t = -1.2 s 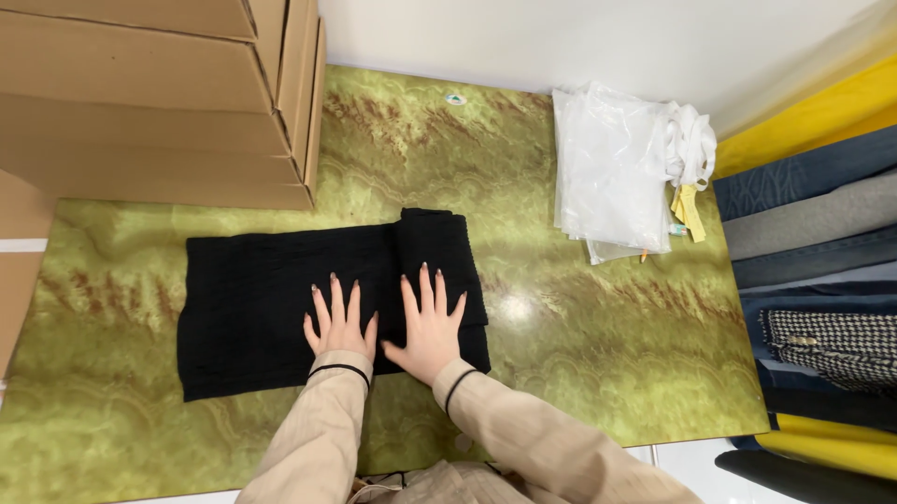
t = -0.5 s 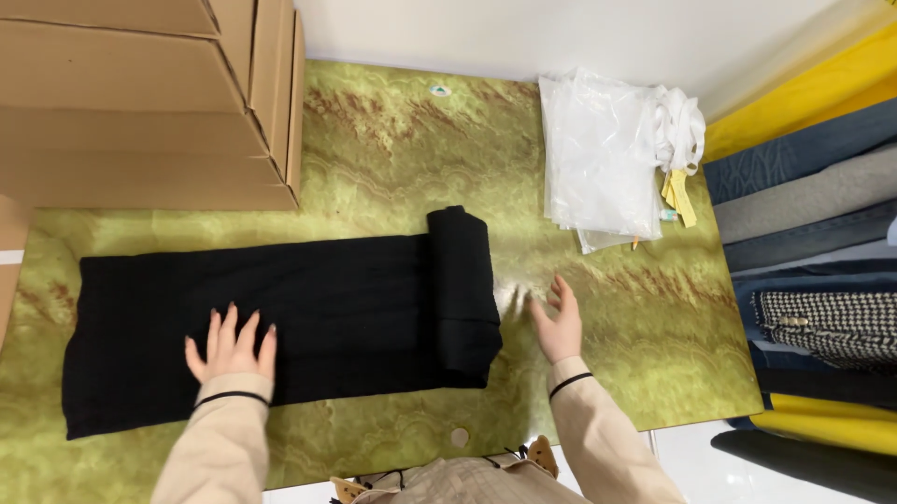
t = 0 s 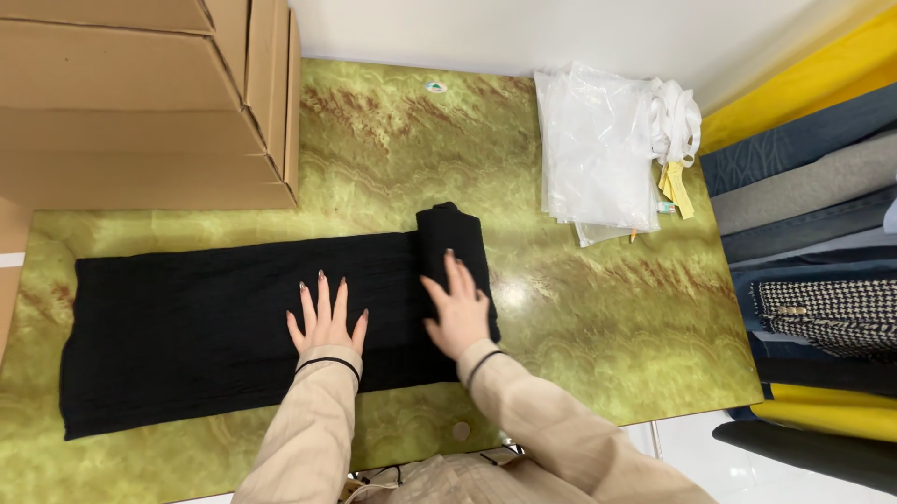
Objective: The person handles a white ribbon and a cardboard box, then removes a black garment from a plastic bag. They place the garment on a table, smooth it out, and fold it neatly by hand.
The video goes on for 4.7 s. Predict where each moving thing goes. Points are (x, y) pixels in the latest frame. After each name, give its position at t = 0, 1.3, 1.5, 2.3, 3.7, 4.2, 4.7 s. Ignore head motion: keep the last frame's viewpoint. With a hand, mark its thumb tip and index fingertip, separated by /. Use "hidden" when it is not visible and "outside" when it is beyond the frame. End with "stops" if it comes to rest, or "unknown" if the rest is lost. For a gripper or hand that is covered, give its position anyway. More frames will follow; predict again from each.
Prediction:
black garment: (280, 322) (338, 325) (370, 317) (419, 300) (498, 289) (499, 309) (481, 383)
left hand: (365, 314)/(344, 281) (382, 310)/(358, 276) (426, 307)/(409, 266) (480, 281)/(474, 243) (651, 303)/(652, 275) (643, 312)/(616, 292) (627, 423)/(612, 408)
right hand: (427, 323)/(424, 281) (615, 309)/(637, 293) (549, 308)/(576, 279) (638, 306)/(665, 284) (639, 339)/(641, 360) (656, 363)/(648, 366) (683, 435)/(675, 432)

